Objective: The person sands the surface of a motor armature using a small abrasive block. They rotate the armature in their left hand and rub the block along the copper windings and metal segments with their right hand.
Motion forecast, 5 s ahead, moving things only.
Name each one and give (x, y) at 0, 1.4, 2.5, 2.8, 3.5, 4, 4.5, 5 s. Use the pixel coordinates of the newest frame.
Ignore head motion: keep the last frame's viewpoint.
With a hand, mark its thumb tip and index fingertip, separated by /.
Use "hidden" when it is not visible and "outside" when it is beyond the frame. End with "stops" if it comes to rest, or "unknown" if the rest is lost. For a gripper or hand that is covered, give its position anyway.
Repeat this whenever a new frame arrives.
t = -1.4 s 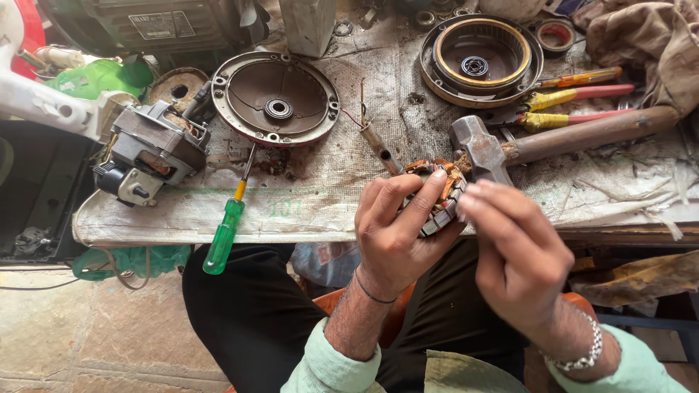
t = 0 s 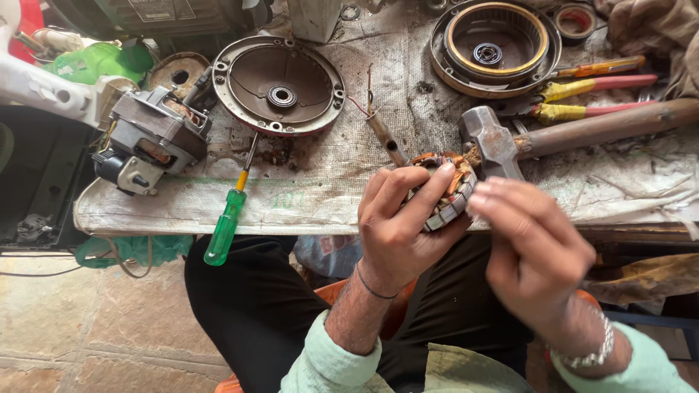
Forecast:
small dark abrasive block: hidden (495, 208) hidden hidden (478, 200) (472, 216) (467, 214) (476, 212)
left hand: (467, 207)/(451, 164) (471, 203)/(451, 163) (467, 204)/(450, 168) (458, 208)/(446, 166) (466, 203)/(440, 179) (461, 203)/(434, 185) (463, 205)/(433, 191) (464, 205)/(444, 178)
right hand: (501, 199)/(479, 191) (502, 198)/(488, 185) (496, 196)/(483, 181) (499, 204)/(475, 188) (491, 198)/(480, 183) (487, 200)/(473, 190) (487, 203)/(472, 190) (495, 208)/(475, 191)

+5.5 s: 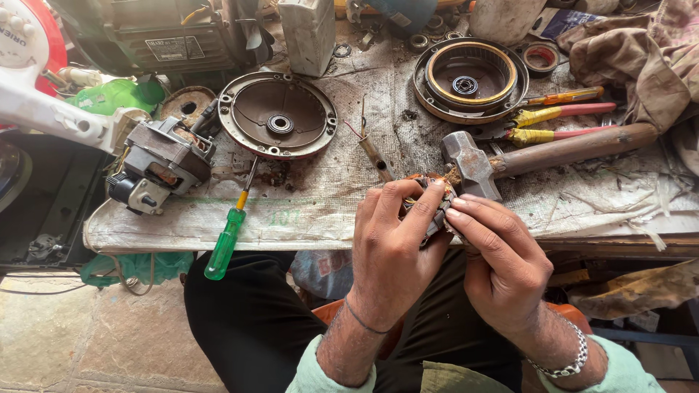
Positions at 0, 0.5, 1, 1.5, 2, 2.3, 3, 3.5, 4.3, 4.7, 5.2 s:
small dark abrasive block: (459, 234) (460, 235) (457, 235) (457, 236) (513, 224) (510, 225) hidden hidden (471, 217) (446, 237) hidden
left hand: (441, 229)/(441, 179) (439, 220)/(438, 179) (443, 224)/(438, 182) (441, 224)/(435, 179) (451, 210)/(426, 174) (449, 208)/(419, 170) (445, 223)/(436, 178) (454, 218)/(443, 177) (455, 219)/(442, 180) (450, 218)/(441, 176) (453, 223)/(442, 177)
right hand: (476, 231)/(453, 211) (463, 227)/(452, 212) (467, 228)/(452, 213) (469, 227)/(454, 213) (489, 212)/(494, 198) (487, 208)/(493, 194) (483, 229)/(457, 210) (490, 232)/(462, 210) (483, 212)/(463, 198) (479, 233)/(453, 218) (485, 227)/(459, 210)

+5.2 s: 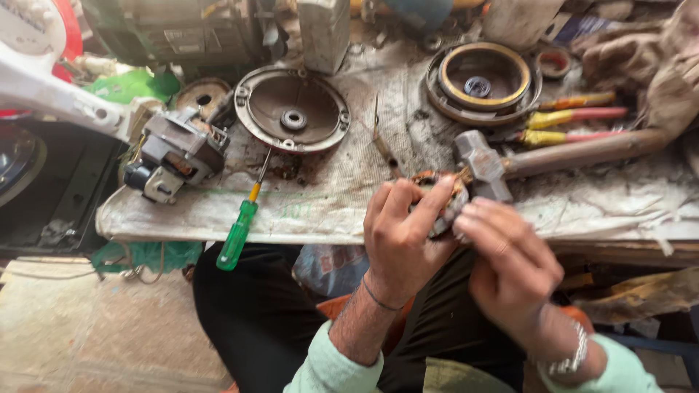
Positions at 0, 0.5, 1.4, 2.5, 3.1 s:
right hand: (492, 228)/(467, 211) (479, 242)/(457, 223) (493, 224)/(472, 206) (487, 234)/(462, 222) (485, 213)/(470, 203)

